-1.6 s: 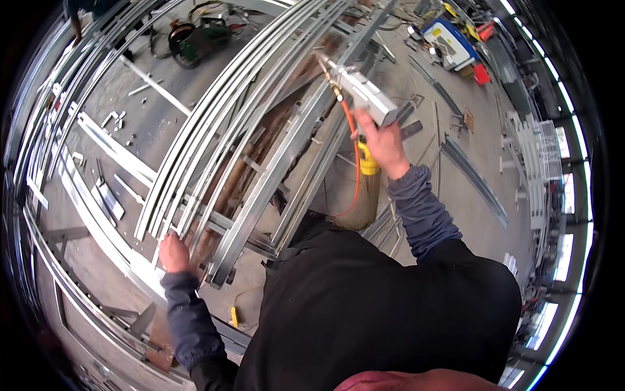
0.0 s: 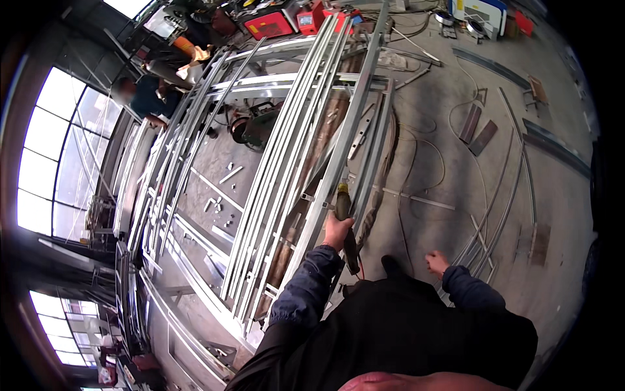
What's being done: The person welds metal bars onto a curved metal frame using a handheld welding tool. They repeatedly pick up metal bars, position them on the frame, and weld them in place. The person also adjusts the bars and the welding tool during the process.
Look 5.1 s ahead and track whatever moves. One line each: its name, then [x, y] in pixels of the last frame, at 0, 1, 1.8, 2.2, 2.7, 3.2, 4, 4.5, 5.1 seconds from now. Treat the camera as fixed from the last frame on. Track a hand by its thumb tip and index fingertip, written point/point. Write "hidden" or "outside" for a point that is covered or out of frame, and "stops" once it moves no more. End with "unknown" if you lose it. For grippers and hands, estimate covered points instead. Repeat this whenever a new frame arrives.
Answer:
handheld welding gun with sleeved hose: [343, 200] [333, 217] [339, 208] stops
long thin metal bar: [496, 191] [496, 191] [496, 191] [496, 191] [496, 191] [496, 191] [496, 191] [496, 191] [453, 256]
short square metal tube piece: hidden hidden hidden hidden [473, 283] [473, 283] [472, 284] [450, 299] [422, 308]
left hand: [350, 220]/[345, 215] [355, 266]/[350, 243] [399, 332]/[403, 327] [412, 352]/[418, 348] [406, 354]/[408, 352] [407, 351]/[411, 350] [412, 342]/[414, 342] [413, 349]/[417, 348] [399, 352]/[403, 352]
right hand: [426, 256]/[425, 257] [402, 353]/[402, 354] [392, 355]/[391, 355] [399, 341]/[396, 341] [415, 314]/[415, 314] [448, 309]/[451, 311] [467, 288]/[469, 289] [443, 301]/[444, 304] [416, 310]/[419, 312]

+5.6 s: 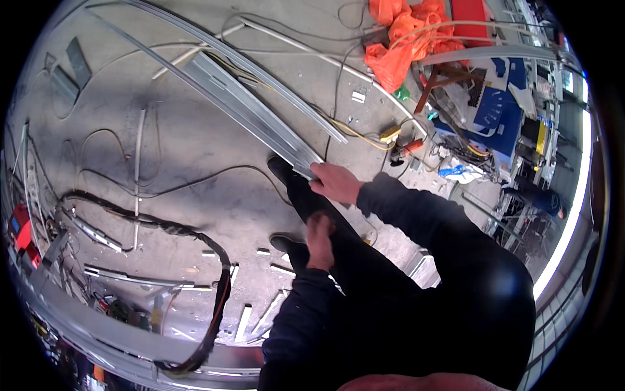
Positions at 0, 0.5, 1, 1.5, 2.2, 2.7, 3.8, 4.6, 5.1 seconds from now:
long thin metal bar: [203, 93] [115, 129] [132, 294] [243, 351] [176, 390] [136, 381] [143, 362] [150, 373] [167, 379]
short square metal tube piece: [306, 174] [270, 250] [220, 253] [225, 287] [158, 384] [137, 366] [115, 353] [134, 387] outside
left hand: [322, 217]/[324, 210] [252, 234]/[266, 220] [281, 360]/[279, 358] [333, 384]/[330, 385] [286, 390]/outside outside [192, 374]/[191, 370] [201, 369]/[190, 373] [197, 377]/[200, 372]
right hand: [311, 184]/[316, 174] [279, 255]/[289, 235] [216, 250]/[227, 252] [202, 270]/[207, 277] [140, 376]/[148, 376] [120, 361]/[128, 359] [117, 352]/[112, 350] [137, 385]/[134, 388] outside/[185, 390]

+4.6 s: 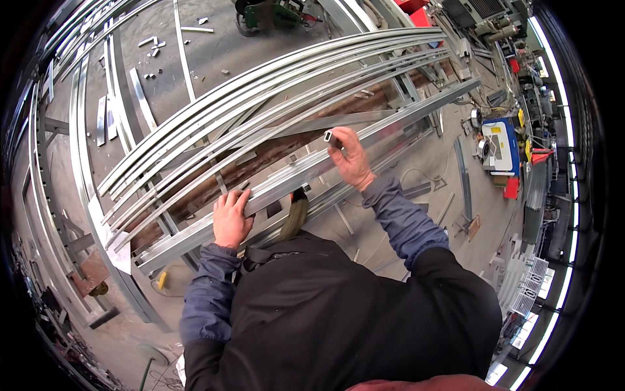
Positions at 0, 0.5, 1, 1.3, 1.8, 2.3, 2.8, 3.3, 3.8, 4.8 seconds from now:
long thin metal bar: [303, 166] [280, 176] [258, 190] [258, 190] [252, 194] [242, 200] [234, 204] [227, 208] [230, 206] [236, 198]
short square metal tube piece: [332, 139] [259, 177] [235, 203] [221, 210] hidden hidden hidden hidden hidden hidden
left hand: [250, 218]/[249, 191] [250, 210]/[235, 192] [218, 214]/[225, 199] [229, 216]/[230, 207] [204, 218]/[201, 208] [201, 227]/[201, 219] [210, 245]/[198, 219] [211, 244]/[201, 221] [212, 242]/[201, 221] [238, 217]/[235, 194]
right hand: [327, 150]/[329, 132] [263, 179]/[250, 174] [248, 191]/[234, 198] [225, 221]/[224, 214] [255, 193]/[255, 179] [256, 196]/[260, 186] [258, 199]/[258, 186] [251, 222]/[236, 197] [257, 218]/[238, 197] [257, 219]/[239, 198]

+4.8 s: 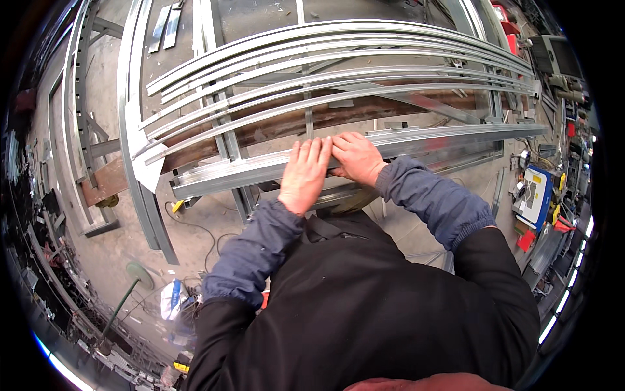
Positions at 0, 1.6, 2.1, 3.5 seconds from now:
handheld welding gun with sleeved hose: [357, 198] [380, 171] [425, 182] hidden
long thin metal bar: [327, 143] [389, 136] [393, 137] [406, 139]
left hand: [320, 164]/[327, 137] [304, 165]/[312, 138] [309, 159]/[318, 136] [313, 155]/[321, 138]
right hand: [336, 172]/[326, 143] [374, 170]/[384, 167] [433, 176]/[417, 174] [481, 326]/[505, 284]

